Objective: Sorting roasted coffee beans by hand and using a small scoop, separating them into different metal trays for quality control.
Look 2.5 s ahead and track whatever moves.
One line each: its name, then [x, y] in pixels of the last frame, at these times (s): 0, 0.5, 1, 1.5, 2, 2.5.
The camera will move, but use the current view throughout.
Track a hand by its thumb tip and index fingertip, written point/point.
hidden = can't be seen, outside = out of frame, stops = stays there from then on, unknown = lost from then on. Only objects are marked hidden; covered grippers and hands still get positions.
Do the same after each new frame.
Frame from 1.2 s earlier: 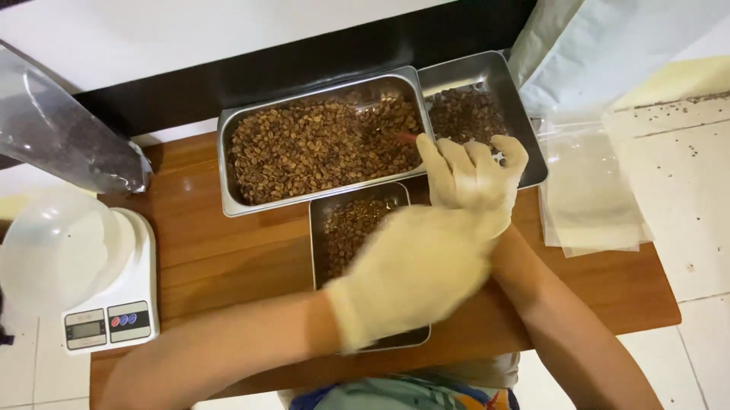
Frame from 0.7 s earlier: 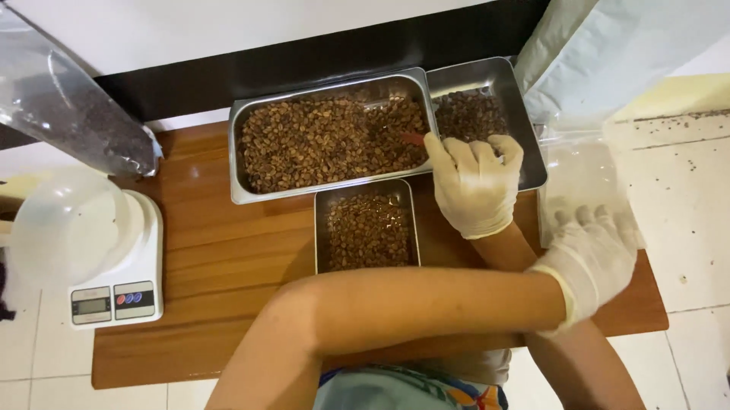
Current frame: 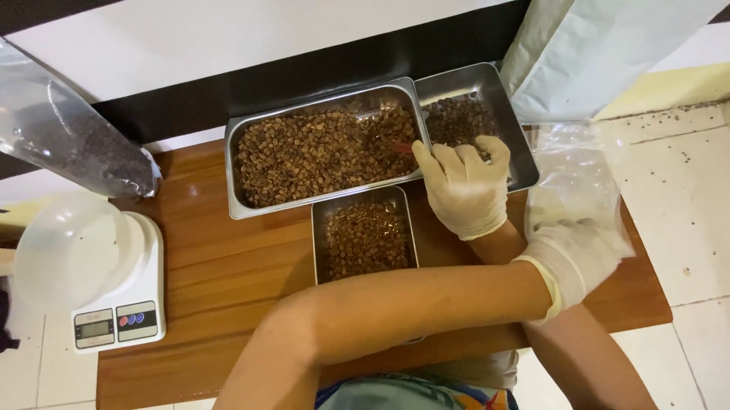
clear plastic zip pouch: [575, 190] [469, 223] [299, 203] [309, 210] [312, 213] [314, 197]
small red-handled scoop: [404, 148] [425, 140] [401, 179] [380, 198] [396, 216] [380, 206]
left hand: [576, 248]/[591, 254] [385, 209]/[416, 202] [242, 213]/[266, 220] [247, 211]/[267, 219] [255, 211]/[278, 214] [250, 212]/[271, 220]
right hand: [437, 148]/[420, 145] [419, 166]/[443, 128] [396, 207]/[382, 157] [379, 196]/[369, 190] [376, 203]/[371, 185] [368, 208]/[387, 167]

